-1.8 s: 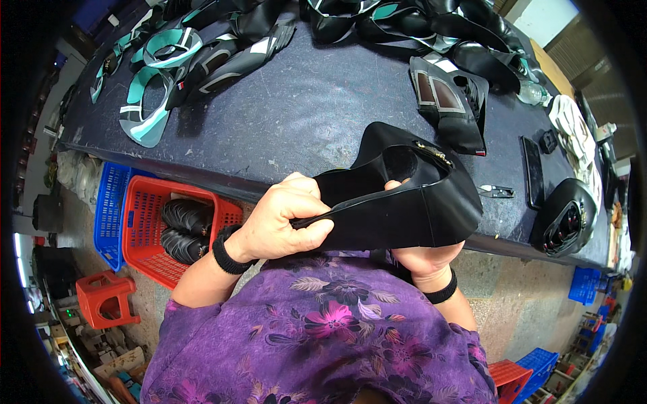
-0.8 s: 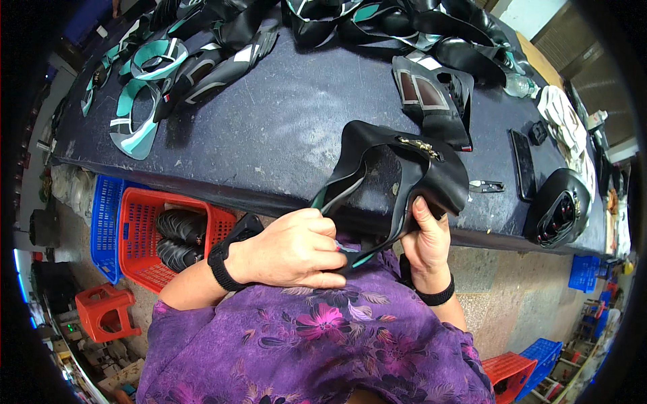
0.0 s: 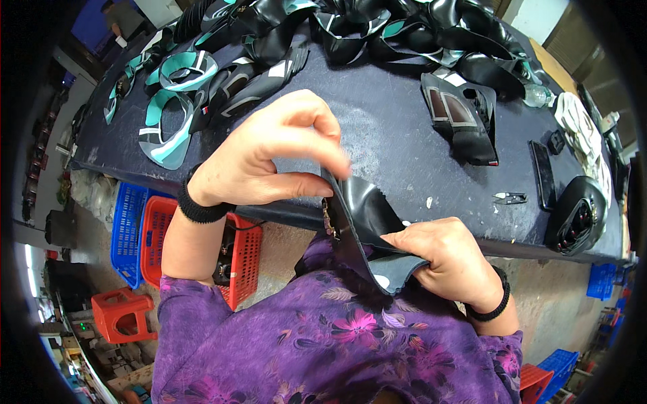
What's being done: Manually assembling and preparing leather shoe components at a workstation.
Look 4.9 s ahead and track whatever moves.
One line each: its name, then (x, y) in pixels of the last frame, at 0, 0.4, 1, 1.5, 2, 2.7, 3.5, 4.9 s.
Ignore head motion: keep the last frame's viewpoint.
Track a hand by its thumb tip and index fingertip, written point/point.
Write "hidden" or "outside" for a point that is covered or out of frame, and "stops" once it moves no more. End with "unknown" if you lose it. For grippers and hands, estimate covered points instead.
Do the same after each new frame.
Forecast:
black leather shoe upper with gold buckle: (366, 234) (394, 196) (439, 199) (395, 189) (403, 196) (406, 194) (427, 157) (463, 168)
left hand: (328, 200)/(343, 166) (294, 187)/(304, 184) (357, 139)/(373, 144) (346, 171)/(393, 176) (352, 160)/(416, 166) (376, 172)/(400, 174) (374, 134)/(406, 141) (436, 145)/(451, 135)
right hand: (404, 265)/(380, 242) (443, 245)/(432, 223) (498, 159)/(488, 178) (462, 195)/(484, 159) (428, 274)/(435, 253) (426, 273)/(436, 262) (504, 182)/(482, 142) (512, 191)/(481, 154)

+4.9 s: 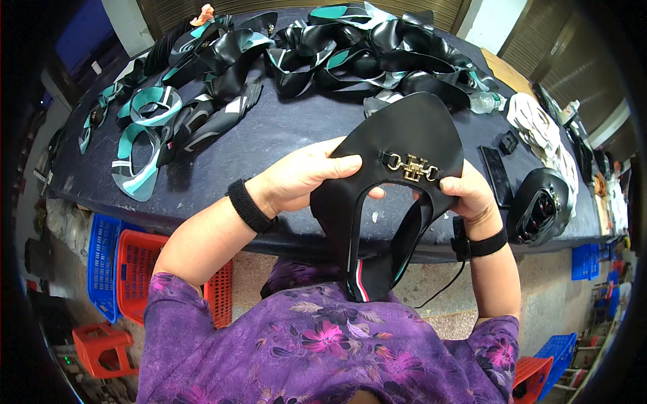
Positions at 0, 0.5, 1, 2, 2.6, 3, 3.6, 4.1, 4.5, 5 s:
black leather shoe upper with gold buckle: (394, 177) (392, 181) (349, 186) (350, 200) (346, 202) (345, 204) (345, 205) (342, 198) stops
left hand: (361, 159)/(382, 149) (380, 171)/(392, 166) (288, 199)/(310, 192) (293, 234)/(317, 207) (288, 233)/(328, 224) (287, 234)/(325, 225) (287, 239)/(321, 224) (300, 243)/(323, 217) (317, 253)/(327, 214) (304, 241)/(324, 201)
right hand: (445, 190)/(415, 163) (426, 189)/(410, 158) (425, 196)/(416, 185) (378, 226)/(363, 212) (382, 235)/(358, 217) (381, 234)/(359, 214) (371, 269)/(358, 217) (350, 263)/(334, 221) (354, 251)/(336, 221) (347, 234)/(339, 214)

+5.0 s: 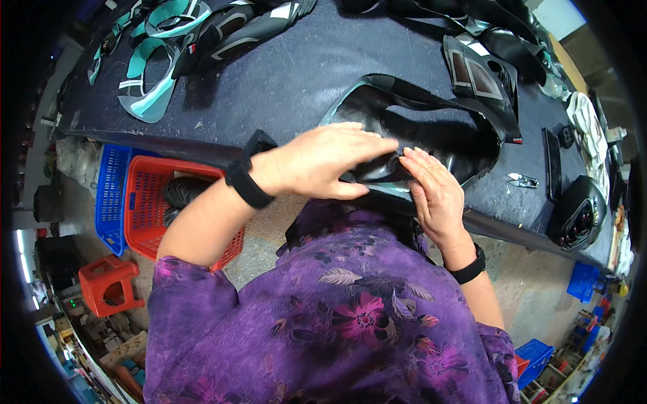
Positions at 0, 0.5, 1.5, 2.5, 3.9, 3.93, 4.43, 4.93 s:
black leather shoe upper with gold buckle: (414, 136) (406, 136) (421, 131) (414, 137) (429, 147) (429, 147) (425, 145) (423, 144)
left hand: (359, 185)/(394, 141) (329, 149)/(369, 123) (368, 175)/(393, 125) (344, 160)/(383, 145) (359, 170)/(405, 143) (360, 171)/(406, 143) (364, 164)/(420, 126) (367, 151)/(410, 128)
right hand: (408, 185)/(404, 159) (401, 195)/(404, 161) (418, 143)/(417, 144) (394, 201)/(385, 162) (396, 182)/(403, 156) (397, 180)/(404, 156) (427, 154)/(417, 154) (403, 180)/(405, 154)

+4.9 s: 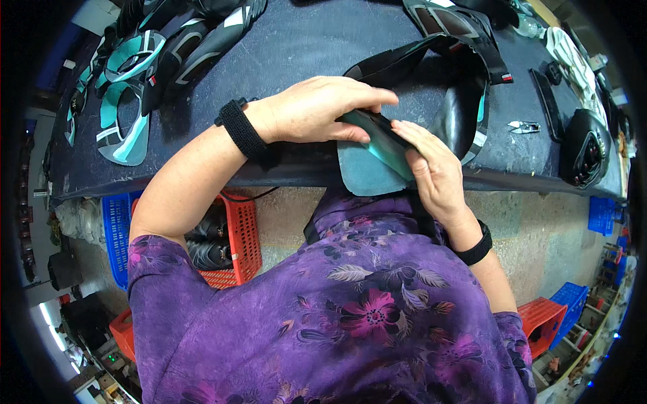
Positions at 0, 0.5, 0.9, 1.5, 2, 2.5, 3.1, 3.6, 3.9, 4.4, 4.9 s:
black leather shoe upper with gold buckle: (412, 113) (414, 113) (412, 121) (463, 160) (399, 96) (378, 94) (386, 98) (384, 93) (382, 90) (412, 122) (524, 82)
left hand: (357, 135)/(395, 100) (342, 138)/(384, 127) (329, 148)/(372, 114) (398, 161)/(448, 155) (355, 131)/(380, 109) (332, 158)/(347, 102) (369, 172)/(394, 152) (362, 180)/(386, 149) (376, 174)/(393, 124) (389, 166)/(406, 145) outside
right hand: (402, 155)/(397, 128) (393, 176)/(380, 137) (402, 188)/(387, 174) (483, 230)/(488, 233) (468, 162)/(454, 142) (403, 168)/(392, 139) (412, 170)/(409, 162) (409, 165)/(396, 129) (413, 178)/(395, 148) (471, 164)/(454, 134) (526, 191)/(503, 135)

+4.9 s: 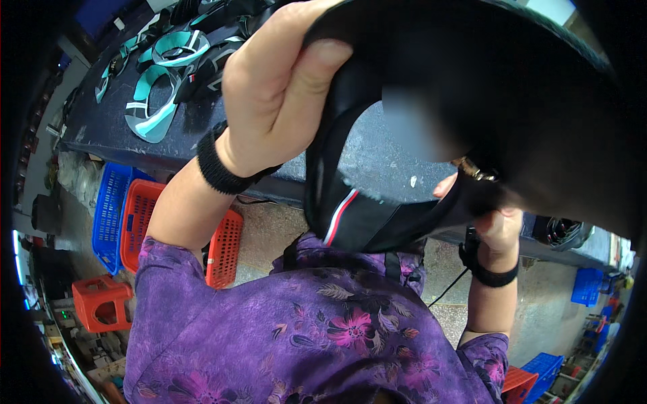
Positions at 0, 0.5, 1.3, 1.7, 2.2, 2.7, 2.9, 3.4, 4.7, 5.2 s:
black leather shoe upper with gold buckle: (455, 121) (456, 154) (374, 97) (358, 116) (366, 113) (369, 114) (366, 115) (365, 114) (444, 135) (412, 153)
left hand: (316, 52)/(332, 21) (410, 225)/(423, 164) (358, 193)/(380, 184) (366, 180)/(376, 157) (383, 177)/(394, 157) (389, 180)/(393, 165) (389, 182)/(396, 168) (379, 177)/(399, 157) (395, 190)/(385, 188) (341, 188)/(339, 184)
right hand: (469, 226)/(458, 179) (503, 134)/(497, 123) (403, 178)/(405, 172) (416, 185)/(417, 182) (427, 180)/(426, 181) (430, 180)/(427, 175) (430, 182)/(425, 176) (426, 176)/(421, 173) (404, 204)/(409, 189) (397, 217)/(407, 170)

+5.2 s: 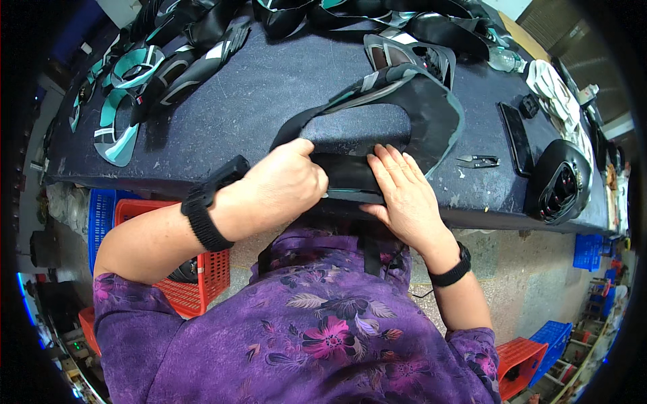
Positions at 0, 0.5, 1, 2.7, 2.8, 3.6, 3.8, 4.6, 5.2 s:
black leather shoe upper with gold buckle: (374, 136) (357, 132) (398, 139) (416, 195) (416, 195) (386, 174) (386, 173) (363, 194) (332, 202)
left hand: (299, 185)/(296, 182) (334, 183)/(340, 174) (310, 81)/(330, 91) (393, 137)/(422, 153) (399, 134)/(423, 151) (401, 164)/(397, 155) (414, 166)/(411, 171) (379, 232)/(369, 235) (323, 254)/(324, 243)
right hand: (367, 207)/(371, 155) (387, 208)/(401, 161) (504, 211)/(498, 143) (488, 196)/(462, 170) (496, 194)/(467, 159) (442, 186)/(406, 171) (438, 187)/(398, 169) (421, 206)/(399, 199) (391, 220)/(376, 200)

